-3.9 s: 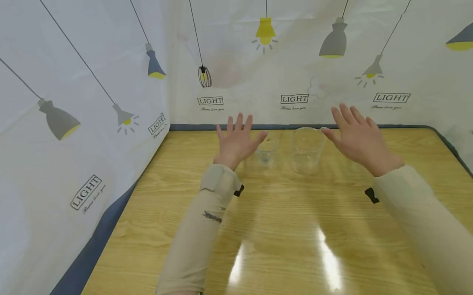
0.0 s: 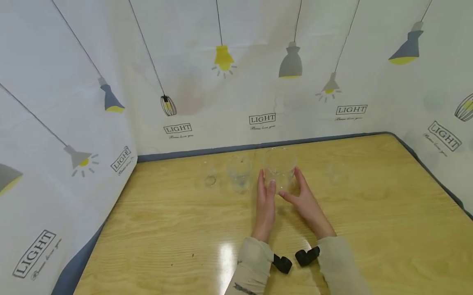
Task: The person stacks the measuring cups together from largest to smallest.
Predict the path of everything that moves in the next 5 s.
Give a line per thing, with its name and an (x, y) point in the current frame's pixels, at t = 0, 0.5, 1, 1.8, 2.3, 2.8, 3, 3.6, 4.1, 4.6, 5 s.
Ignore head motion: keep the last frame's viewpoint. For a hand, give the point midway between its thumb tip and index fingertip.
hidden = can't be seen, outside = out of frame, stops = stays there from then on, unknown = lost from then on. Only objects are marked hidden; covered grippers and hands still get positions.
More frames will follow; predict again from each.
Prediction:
large clear measuring cup: (279, 169) (279, 169) (279, 170) (279, 171) (280, 172) (280, 174) (281, 174) (282, 176) stops

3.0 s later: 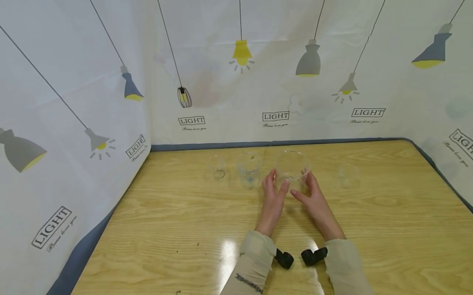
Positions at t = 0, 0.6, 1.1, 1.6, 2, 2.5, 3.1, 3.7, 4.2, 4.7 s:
large clear measuring cup: (292, 172) (293, 175) (293, 176) (293, 177) (292, 177) (293, 178) (293, 180) (293, 182) stops

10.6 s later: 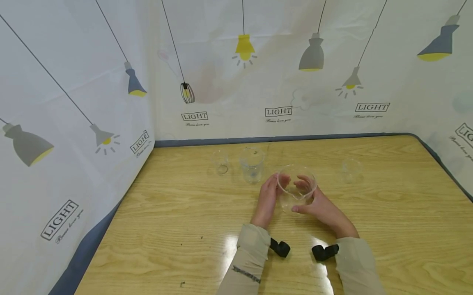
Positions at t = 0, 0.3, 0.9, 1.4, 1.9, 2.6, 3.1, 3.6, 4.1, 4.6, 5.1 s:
left hand: (281, 175) (281, 175) (280, 174) (272, 173) (262, 172) (254, 171) (250, 171) (250, 170) stops

